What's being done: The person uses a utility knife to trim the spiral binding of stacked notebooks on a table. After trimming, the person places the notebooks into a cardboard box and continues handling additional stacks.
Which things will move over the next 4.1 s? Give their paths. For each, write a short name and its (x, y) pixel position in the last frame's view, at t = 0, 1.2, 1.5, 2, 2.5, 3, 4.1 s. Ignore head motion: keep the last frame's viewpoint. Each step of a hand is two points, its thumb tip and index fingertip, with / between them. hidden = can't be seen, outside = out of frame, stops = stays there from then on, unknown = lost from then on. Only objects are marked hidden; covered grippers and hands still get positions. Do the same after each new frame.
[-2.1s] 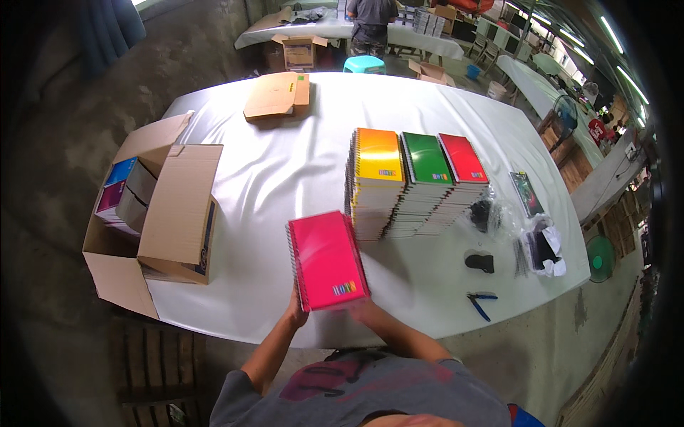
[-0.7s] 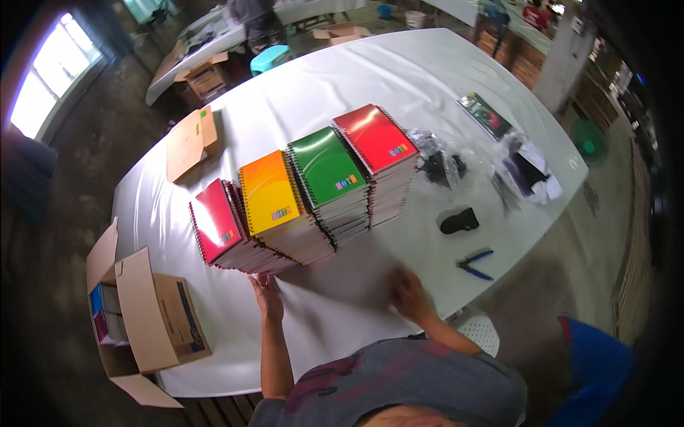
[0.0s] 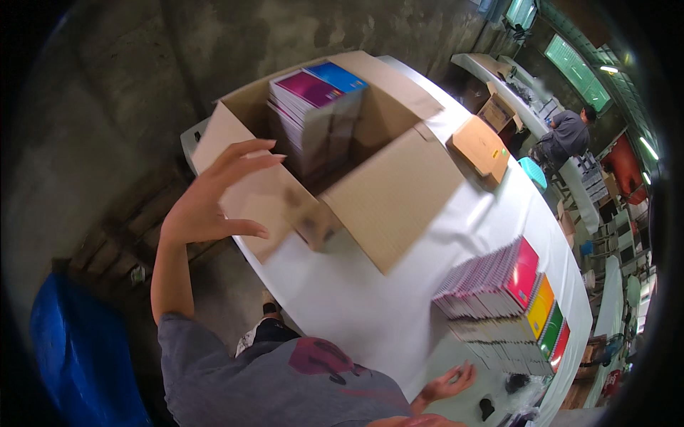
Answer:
stack of purple notebooks: (307, 91) (307, 93) (284, 60) (294, 59) (290, 54) (294, 71) (297, 77)
large open cardboard box: (331, 160) (321, 147) (339, 142) (332, 140) (328, 144) stops
left hand: (261, 238)/(275, 159) (251, 112)/(292, 67) (284, 100)/(309, 73) (270, 110)/(306, 83) (276, 107)/(305, 82) (277, 109)/(304, 86) (277, 94)/(304, 81)
right hand: (459, 369)/(467, 362) (348, 123)/(337, 138) (320, 136)/(323, 128) (316, 141)/(317, 135) (329, 121)/(326, 124) (339, 136)/(334, 148) (333, 128)/(342, 130)

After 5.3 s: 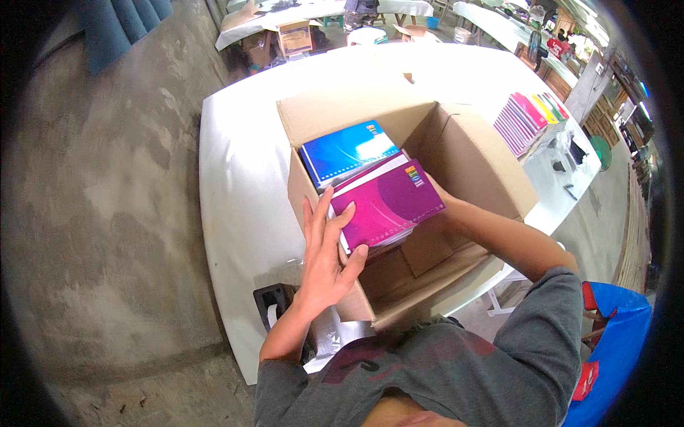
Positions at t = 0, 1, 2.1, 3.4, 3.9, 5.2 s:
stack of purple notebooks: (385, 206) (381, 208) (441, 185) (552, 188) stops
left hand: (363, 244)/(352, 207) (359, 247)/(351, 210) (334, 275)/(275, 208) (441, 283)/(434, 267) (419, 320)/(424, 261) (401, 325)/(404, 276)
right hand: (403, 153)/(375, 172) (412, 160)/(385, 186) (461, 173)/(421, 177) (548, 197)/(544, 196) (582, 206)/(575, 203) (394, 251)/(388, 242)

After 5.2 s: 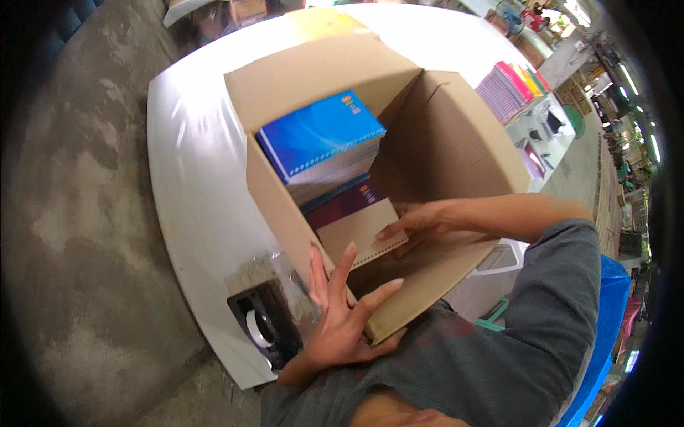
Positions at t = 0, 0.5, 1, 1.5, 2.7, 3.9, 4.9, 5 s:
stack of purple notebooks: (533, 158) (533, 158) (533, 158) (533, 158) (515, 186) (507, 192) (528, 152) (528, 152)
loose white punched sheet: (361, 234) (384, 231) (568, 201) (511, 195) hidden hidden hidden hidden
large open cardboard box: (379, 187) (382, 189) (398, 190) (394, 184) stops
left hand: (398, 329)/(402, 284) (392, 332)/(388, 289) (398, 341)/(366, 301) (550, 268)/(545, 231) (515, 184)/(516, 186) (517, 182)/(508, 185) (546, 187)/(521, 175) (567, 234)/(543, 200)
right hand: (381, 242)/(371, 228) (393, 228)/(393, 192) (563, 217)/(570, 211) (515, 212)/(522, 205) (505, 160)/(499, 168) (499, 171)/(490, 178) (548, 165)/(543, 161) (563, 164)/(559, 159)

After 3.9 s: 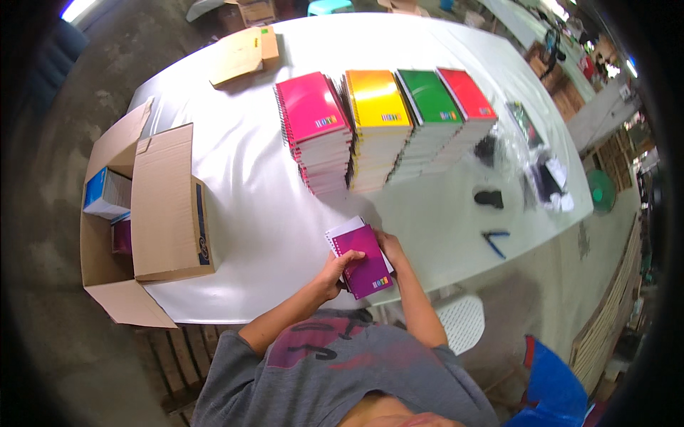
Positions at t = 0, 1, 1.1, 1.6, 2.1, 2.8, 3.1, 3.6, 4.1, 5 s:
stack of purple notebooks: (361, 259) (406, 209) stops
stack of purple notebooks: (122, 236) (122, 236) (122, 236) (122, 236) (123, 236) (113, 235) (112, 237) (118, 235) (119, 233) (122, 261)
large open cardboard box: (144, 219) (144, 219) (144, 219) (151, 225) (138, 221) (137, 212) (131, 215) (127, 217) (117, 217) (144, 224)
left hand: (361, 253)/(361, 251) (329, 283)/(330, 246) (245, 363)/(259, 297) (113, 299)/(84, 262) (111, 304)/(98, 257) (121, 298)/(103, 257) (117, 299)/(100, 257) (120, 298)/(101, 256) (116, 300)/(99, 257) (133, 261)/(141, 239)
right hand: (375, 227)/(368, 233) (485, 236)/(482, 228) (503, 244)/(504, 234) (151, 242)/(142, 225) (137, 231)/(166, 231) (129, 228)/(141, 232) (126, 231)/(140, 235) (134, 226)/(147, 224) (135, 229)/(152, 233) (159, 324)/(193, 272)

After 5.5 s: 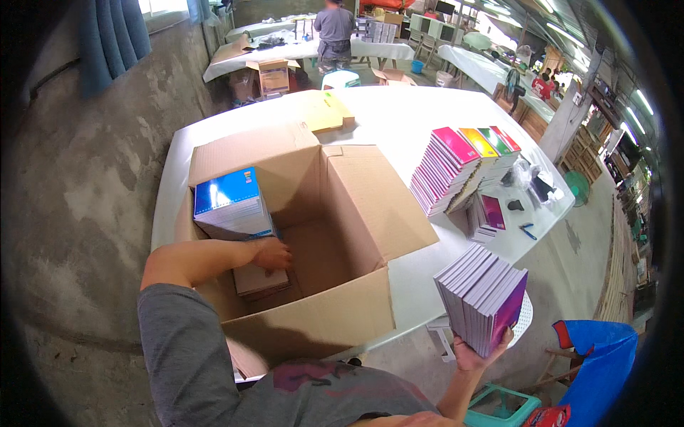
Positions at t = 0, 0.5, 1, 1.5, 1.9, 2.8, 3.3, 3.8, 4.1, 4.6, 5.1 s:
stack of purple notebooks: (483, 299) (480, 330) (480, 347) (494, 364) (447, 337) (543, 244) (527, 232) (516, 196) (501, 197) (499, 199) (496, 200)
loose white punched sheet: (260, 278) (259, 274) (258, 264) (316, 235) hidden hidden hidden hidden hidden hidden hidden
left hand: (266, 276)/(286, 266) (276, 268)/(285, 264) (280, 255)/(285, 258) (379, 233)/(390, 228) (437, 321)/(450, 320) (539, 228)/(522, 212) (518, 219)/(510, 205) (525, 167)/(516, 141) (494, 207)/(476, 194) (499, 217)/(483, 198) (497, 314)/(502, 282)
right hand: (509, 329)/(494, 304) (498, 362)/(487, 332) (493, 383)/(484, 348) (491, 389)/(485, 360) (482, 355)/(471, 327) (541, 267)/(536, 255) (540, 251)/(529, 244) (525, 212)/(515, 208) (507, 208)/(499, 209) (507, 206)/(497, 210) (540, 208)/(536, 206)

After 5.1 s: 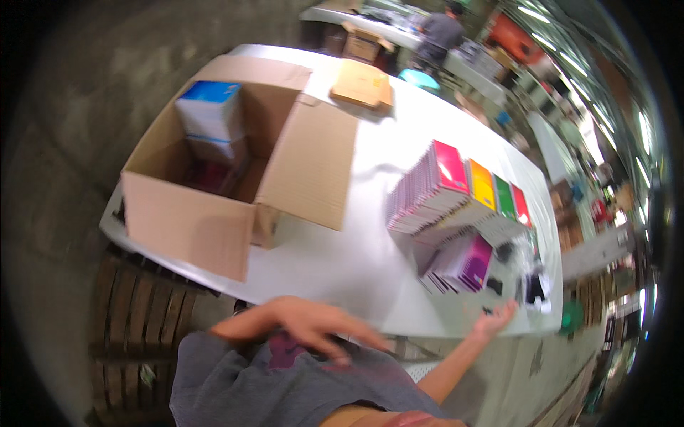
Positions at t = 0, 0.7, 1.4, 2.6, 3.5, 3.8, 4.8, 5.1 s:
stack of purple notebooks: (210, 176) (210, 176) (216, 176) (220, 185) (220, 183) (214, 184) (331, 373) (375, 402)
large open cardboard box: (235, 160) (240, 157) (260, 160) (266, 184) (267, 180) (266, 179) (247, 150) (245, 156)
left hand: (352, 359)/(389, 334) (153, 213)/(159, 158) (166, 192)/(177, 169) (168, 203)/(181, 172) (163, 187)/(180, 173) (160, 196)/(174, 171) (115, 222)/(134, 162) (329, 404)/(365, 340)
right hand: (513, 305)/(513, 301) (241, 167)/(254, 165) (204, 172)/(212, 175) (217, 177)/(221, 185) (219, 177)/(223, 186) (213, 180)/(216, 190) (328, 408)/(343, 386) outside/(386, 410)

